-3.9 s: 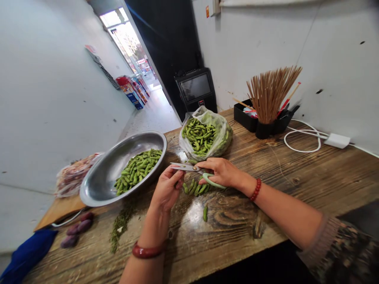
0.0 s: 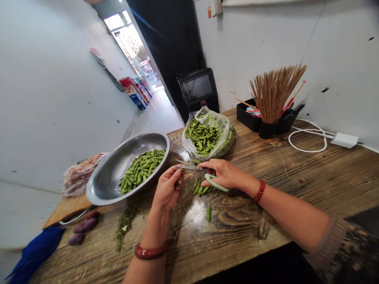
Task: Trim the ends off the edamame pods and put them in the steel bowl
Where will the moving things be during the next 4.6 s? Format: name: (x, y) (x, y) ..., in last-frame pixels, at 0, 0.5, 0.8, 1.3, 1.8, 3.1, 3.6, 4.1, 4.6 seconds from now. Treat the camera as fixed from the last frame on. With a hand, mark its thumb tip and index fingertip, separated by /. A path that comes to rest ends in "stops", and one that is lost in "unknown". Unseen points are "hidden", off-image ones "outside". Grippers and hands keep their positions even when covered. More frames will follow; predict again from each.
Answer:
green edamame pod: (180, 168) (180, 173) (180, 174) (179, 174) (179, 181) hidden (181, 183) (183, 184) (183, 185)
green edamame pod: hidden hidden hidden hidden hidden (196, 181) (183, 169) (183, 172) (184, 173)
left hand: (184, 170)/(184, 167) (187, 172)/(186, 170) (187, 172)/(187, 170) (187, 173)/(185, 174) (182, 169)/(180, 176) (197, 183)/(197, 182) (186, 170)/(185, 166) (188, 171)/(186, 169) (188, 172)/(186, 170)
right hand: (202, 187)/(198, 167) (203, 188)/(198, 167) (203, 187)/(198, 168) (202, 187)/(197, 169) (204, 178)/(201, 163) (204, 179)/(201, 163) (203, 180)/(200, 165) (202, 189)/(197, 167) (203, 188)/(197, 168)

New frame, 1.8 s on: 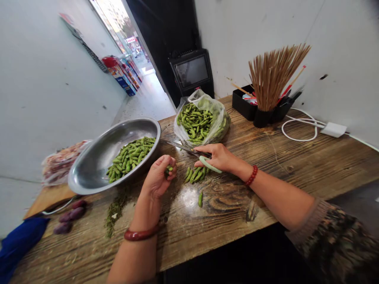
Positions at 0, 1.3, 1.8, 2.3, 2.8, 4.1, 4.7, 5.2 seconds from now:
green edamame pod: (169, 170) hidden (171, 171) (174, 173) (174, 173) (168, 170) (173, 170) (153, 165)
green edamame pod: hidden (188, 169) (174, 157) (174, 160) (174, 161) (171, 154) (175, 156) (153, 150)
left hand: (172, 157)/(171, 164) (188, 171)/(189, 171) (177, 158)/(176, 154) (178, 159)/(176, 157) (178, 160)/(177, 158) (173, 157)/(168, 158) (177, 157)/(172, 159) (153, 153)/(148, 153)
right hand: (195, 166)/(193, 151) (195, 167)/(192, 151) (194, 168)/(191, 153) (194, 177)/(189, 155) (194, 176)/(188, 156) (192, 172)/(191, 153) (191, 173)/(190, 156) (192, 167)/(192, 153)

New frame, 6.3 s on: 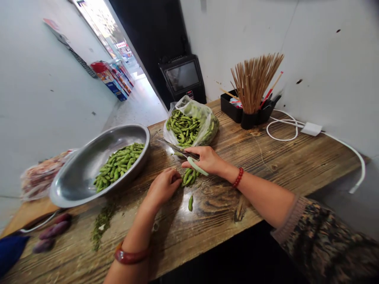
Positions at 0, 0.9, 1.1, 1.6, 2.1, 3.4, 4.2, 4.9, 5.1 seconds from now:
scissors with pale green handles: (184, 154) (192, 150) (190, 153) (192, 153) (184, 161) (184, 167) stops
green edamame pod: (181, 179) (177, 172) (177, 172) (178, 170) (170, 166) (163, 170) stops
left hand: (180, 181)/(180, 182) (179, 173)/(181, 165) (176, 171)/(179, 166) (179, 172)/(180, 165) (175, 169)/(174, 168) (172, 170)/(172, 169) (168, 168)/(166, 167) stops
right hand: (183, 166)/(183, 152) (186, 161)/(186, 148) (185, 162)/(185, 149) (186, 163)/(186, 148) (185, 178)/(181, 160) (186, 182)/(181, 166) (185, 185)/(181, 162) (185, 186)/(181, 163) (186, 182)/(183, 163)

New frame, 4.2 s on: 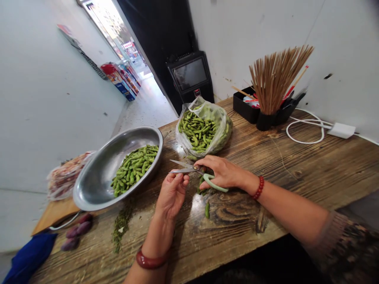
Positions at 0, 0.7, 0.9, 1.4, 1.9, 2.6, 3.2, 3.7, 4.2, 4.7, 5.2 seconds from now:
scissors with pale green handles: (198, 170) (198, 170) (198, 169) (201, 162) (201, 162) (198, 168) (197, 170) (197, 171) (199, 164) (198, 167) (198, 167)
green edamame pod: hidden hidden hidden hidden (203, 180) (181, 172) (179, 175) (179, 174) (180, 169) stops
left hand: (184, 173)/(181, 172) (185, 172)/(182, 175) (185, 172)/(182, 174) (179, 170)/(178, 173) (204, 183)/(202, 181) (187, 172)/(189, 171) (187, 173)/(189, 172) (188, 174)/(190, 174) (179, 172)/(177, 170) (182, 173)/(179, 172) (177, 170)/(174, 171)
right hand: (201, 190)/(196, 166) (201, 191)/(196, 167) (201, 187)/(197, 167) (204, 178)/(199, 163) (202, 176)/(199, 160) (202, 185)/(196, 164) (202, 190)/(195, 167) (202, 186)/(196, 167) stops

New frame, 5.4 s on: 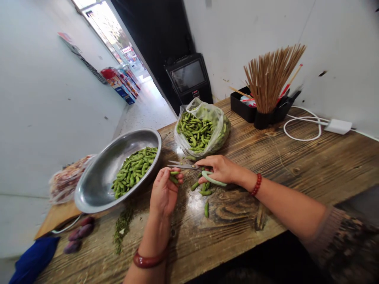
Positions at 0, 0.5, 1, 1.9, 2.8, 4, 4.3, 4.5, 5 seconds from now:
green edamame pod: (195, 185) (195, 182) (179, 177) (178, 179) (181, 173) (174, 178) (174, 178) (173, 178) (179, 179)
left hand: (172, 169)/(172, 170) (199, 183)/(198, 183) (190, 177)/(185, 175) (189, 177)/(189, 175) (180, 172)/(179, 172) (183, 175)/(178, 175) (182, 175)/(179, 176) (182, 176)/(178, 176) (181, 173)/(182, 175)
right hand: (200, 183)/(195, 166) (199, 180)/(196, 163) (199, 181)/(196, 163) (201, 192)/(194, 168) (199, 183)/(195, 165) (200, 190)/(193, 168) (200, 191)/(193, 171) (200, 189)/(193, 172) (199, 179)/(195, 163)

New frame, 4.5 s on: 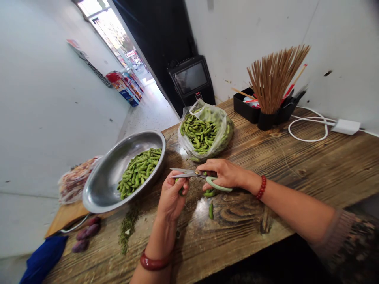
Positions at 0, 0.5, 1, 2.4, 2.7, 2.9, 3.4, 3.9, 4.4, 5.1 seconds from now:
scissors with pale green handles: (200, 174) (202, 164) (202, 164) (201, 163) (202, 161) (202, 161) (201, 168) (200, 170) (200, 171) (201, 166)
green edamame pod: hidden hidden (204, 183) (115, 151) (137, 156) (184, 169) (182, 173) (181, 176) (182, 176) (183, 170)
left hand: (186, 177)/(183, 178) (186, 175)/(186, 176) (205, 184)/(205, 186) (114, 153)/(115, 150) (140, 157)/(144, 157) (185, 166)/(185, 164) (188, 173)/(186, 169) (191, 173)/(190, 171) (191, 174)/(191, 173) (185, 172)/(181, 170)
right hand: (204, 191)/(197, 173) (204, 180)/(199, 164) (204, 178)/(199, 163) (203, 177)/(199, 160) (202, 175)/(200, 159) (202, 177)/(199, 160) (204, 186)/(197, 164) (205, 191)/(196, 167) (205, 189)/(197, 168) (203, 186)/(198, 163)

